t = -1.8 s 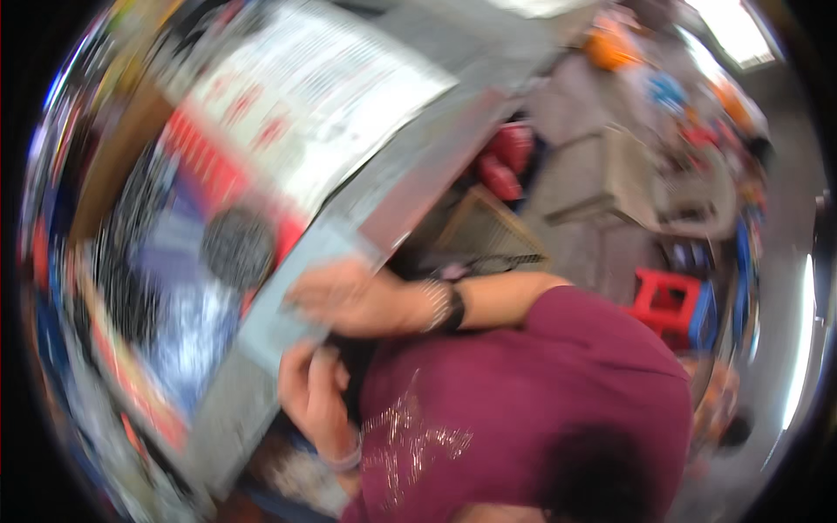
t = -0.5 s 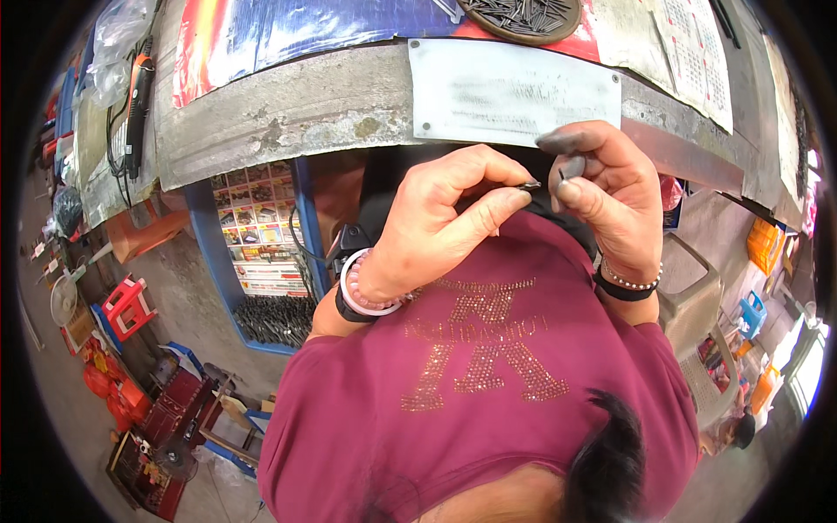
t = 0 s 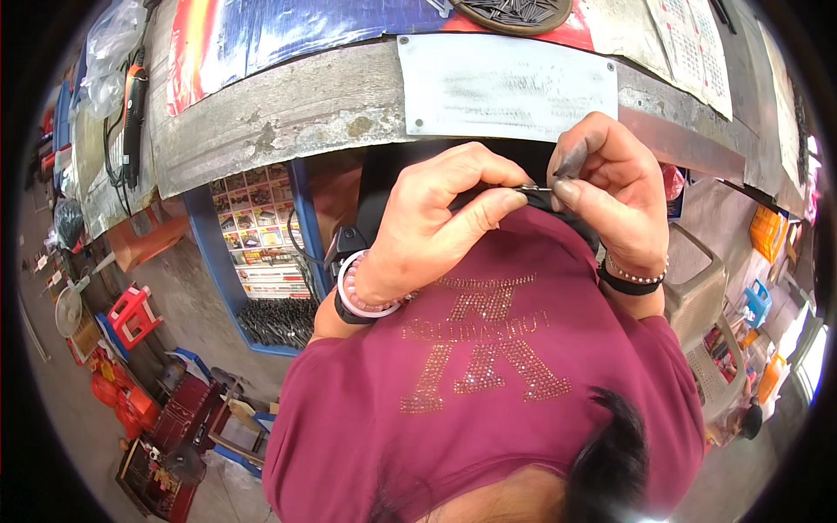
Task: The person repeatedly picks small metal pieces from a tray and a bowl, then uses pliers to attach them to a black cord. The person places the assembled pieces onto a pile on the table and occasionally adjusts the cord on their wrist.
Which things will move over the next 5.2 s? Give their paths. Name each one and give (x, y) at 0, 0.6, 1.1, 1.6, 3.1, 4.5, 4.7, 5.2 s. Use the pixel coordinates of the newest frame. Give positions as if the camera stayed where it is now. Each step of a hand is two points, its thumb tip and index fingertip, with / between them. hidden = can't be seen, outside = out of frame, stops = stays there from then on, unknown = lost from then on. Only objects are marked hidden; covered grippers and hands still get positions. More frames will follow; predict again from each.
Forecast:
black metal drawing compass: (522, 188) (520, 189) (524, 195) hidden (522, 228) outside outside outside
right hand: (566, 190)/(558, 166) (561, 182)/(570, 157) (559, 188)/(576, 158) (557, 184)/(578, 154) (543, 228)/(560, 216) (617, 123)/(621, 129) (609, 119)/(617, 124) (601, 138)/(615, 137)

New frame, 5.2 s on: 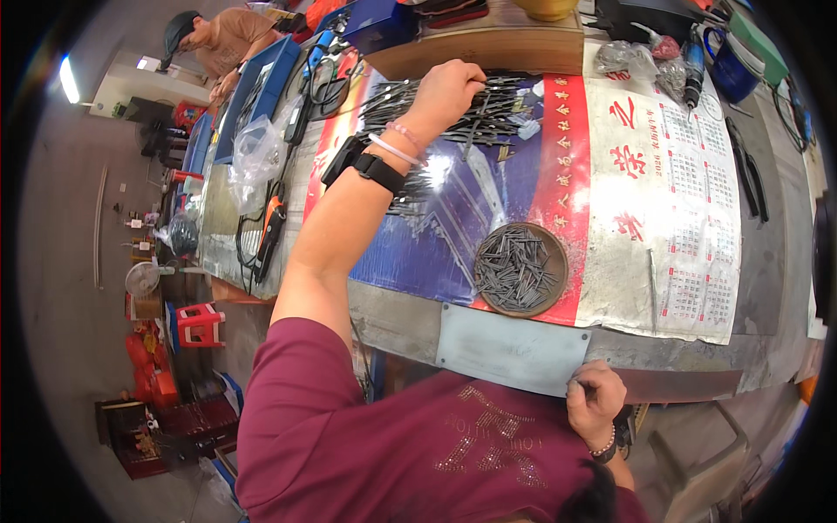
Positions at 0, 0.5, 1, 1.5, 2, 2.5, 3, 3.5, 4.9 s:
left hand: (480, 85)/(478, 79) (477, 121)/(459, 114) (466, 143)/(455, 145) (448, 110)/(444, 107) (368, 253)/(368, 248) (481, 344)/(481, 338) (397, 282)/(397, 275) (310, 209)/(304, 193) (345, 146)/(346, 136)
right hand: (566, 382)/(578, 382) (562, 384)/(575, 383) (565, 377)/(575, 378) (564, 376)/(575, 377) (576, 367)/(582, 369) (596, 359)/(596, 362) (597, 357)/(597, 360) (585, 362)/(587, 369) (587, 360)/(589, 365)

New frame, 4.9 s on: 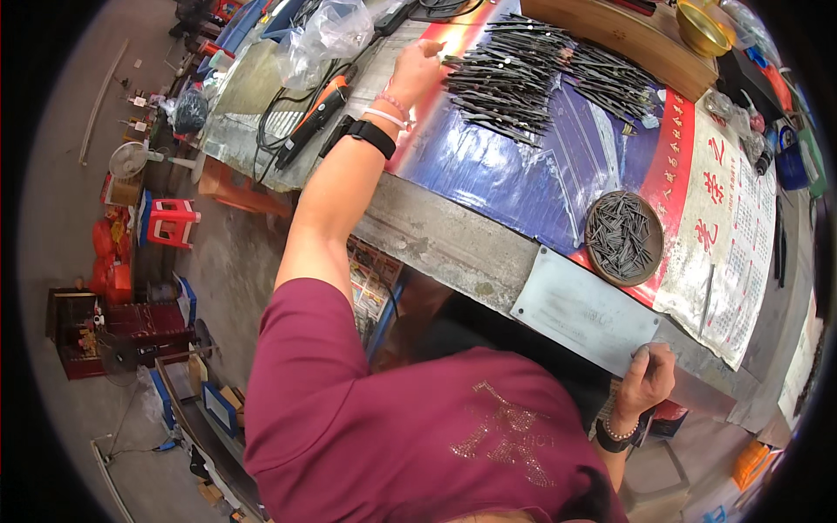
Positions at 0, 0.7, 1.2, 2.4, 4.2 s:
black metal drawing compass: hidden hidden hidden (503, 328) (564, 369)
left hand: (440, 58)/(442, 49) (392, 120)/(403, 101) (348, 330)/(347, 317) (502, 339)/(525, 319) (562, 377)/(573, 363)
right hand: (643, 347)/(643, 353) (667, 335)/(664, 337) (627, 344)/(632, 338) (639, 243)/(647, 237) (739, 486)/(749, 472)

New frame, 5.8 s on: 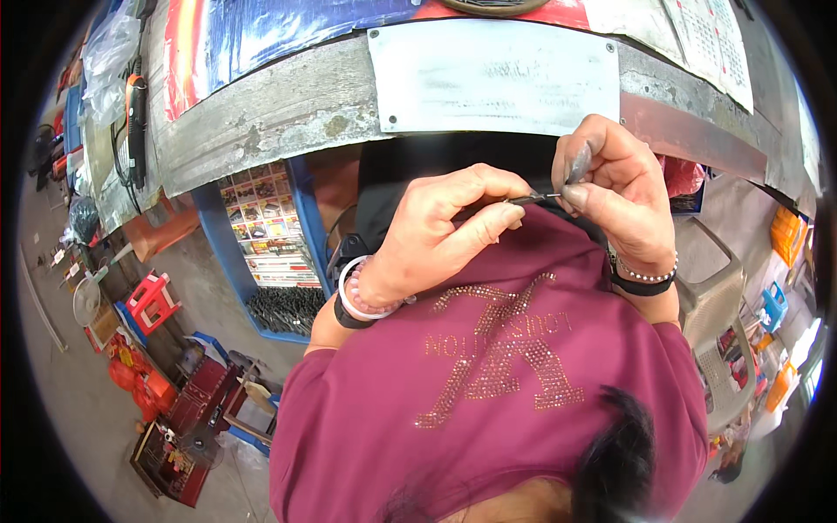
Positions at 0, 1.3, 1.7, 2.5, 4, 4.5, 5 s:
black metal drawing compass: (521, 200) (522, 203) (529, 228) (442, 188) (597, 219) (369, 131) (258, 248)
small gray lead piece: (556, 195) (553, 200) (546, 231) hidden hidden hidden hidden
left hand: (505, 212)/(521, 198) (510, 216)/(519, 198) (511, 235)/(521, 219) (442, 183)/(451, 171) (587, 224)/(599, 211) (388, 139)/(380, 119) (266, 242)/(262, 234)
right hand: (571, 189)/(582, 169) (568, 197)/(581, 170) (561, 226)/(578, 203) (522, 188)/(537, 184) (643, 231)/(648, 235) (619, 137)/(595, 147) (561, 99)/(567, 118)

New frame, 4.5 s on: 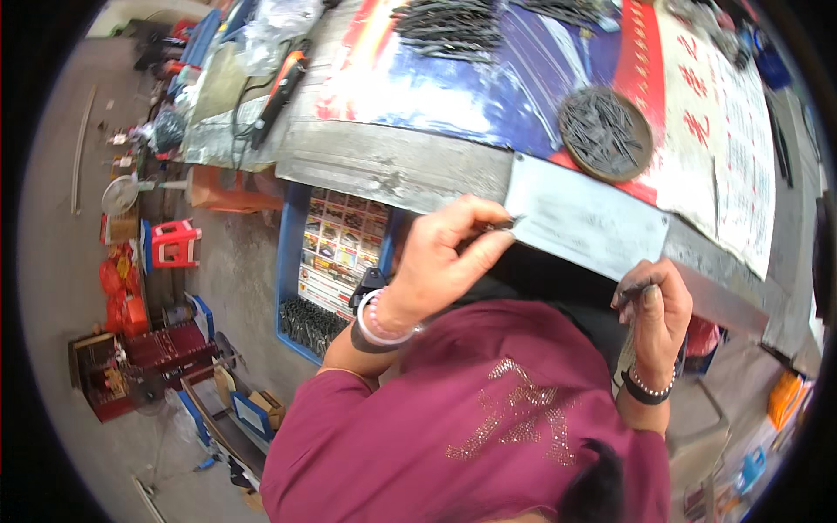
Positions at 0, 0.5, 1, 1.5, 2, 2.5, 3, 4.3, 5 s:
black metal drawing compass: (494, 226) (336, 264) hidden hidden hidden hidden hidden hidden hidden
black metal drawing compass: hidden hidden hidden (336, 289) (316, 289) (485, 256) (510, 274) (530, 298) (531, 302)
left hand: (506, 238)/(504, 222) (346, 264)/(344, 255) (364, 302)/(360, 300) (340, 290)/(335, 290) (326, 276)/(319, 274) (502, 263)/(504, 246) (518, 290)/(526, 271) (536, 309)/(541, 295) (534, 310)/(542, 295)
right hand: (649, 286)/(632, 291) (621, 251)/(620, 265) (528, 275)/(534, 280) (509, 279)/(512, 280) (565, 274)/(567, 268) (655, 214)/(662, 203) (644, 134)/(644, 121) (584, 295)/(571, 279) (579, 296)/(589, 276)

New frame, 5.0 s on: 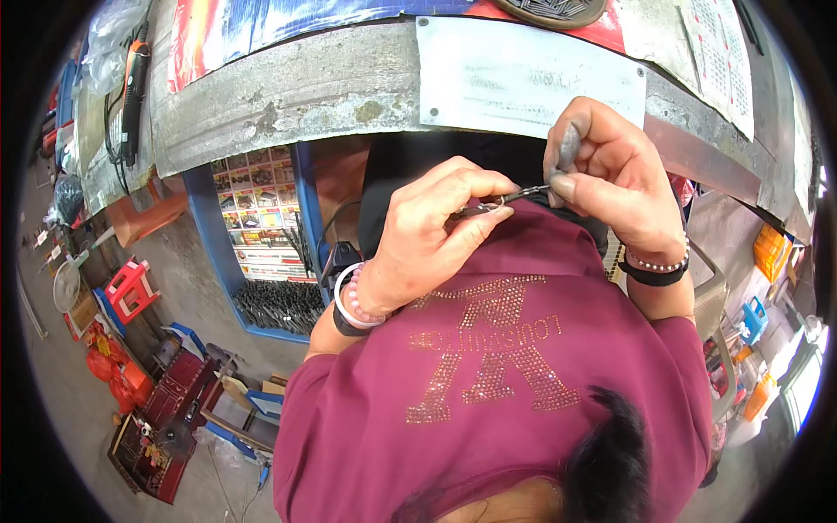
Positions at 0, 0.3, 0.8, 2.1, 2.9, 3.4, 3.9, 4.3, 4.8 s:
black metal drawing compass: hidden hidden hidden hidden (271, 239) (305, 231) (410, 164) (409, 169) (428, 168)
left hand: (500, 211)/(506, 190) (497, 210)/(503, 188) (492, 209)/(501, 190) (271, 244)/(275, 233) (279, 239)/(278, 242) (342, 218)/(316, 199) (453, 179)/(437, 158) (442, 172)/(438, 166) (465, 180)/(465, 166)
right hand: (562, 185)/(565, 154) (556, 187)/(560, 152) (555, 184)/(563, 152) (457, 164)/(460, 157) (420, 230)/(424, 217) (479, 141)/(481, 127) outside outside (573, 24)/(564, 11)

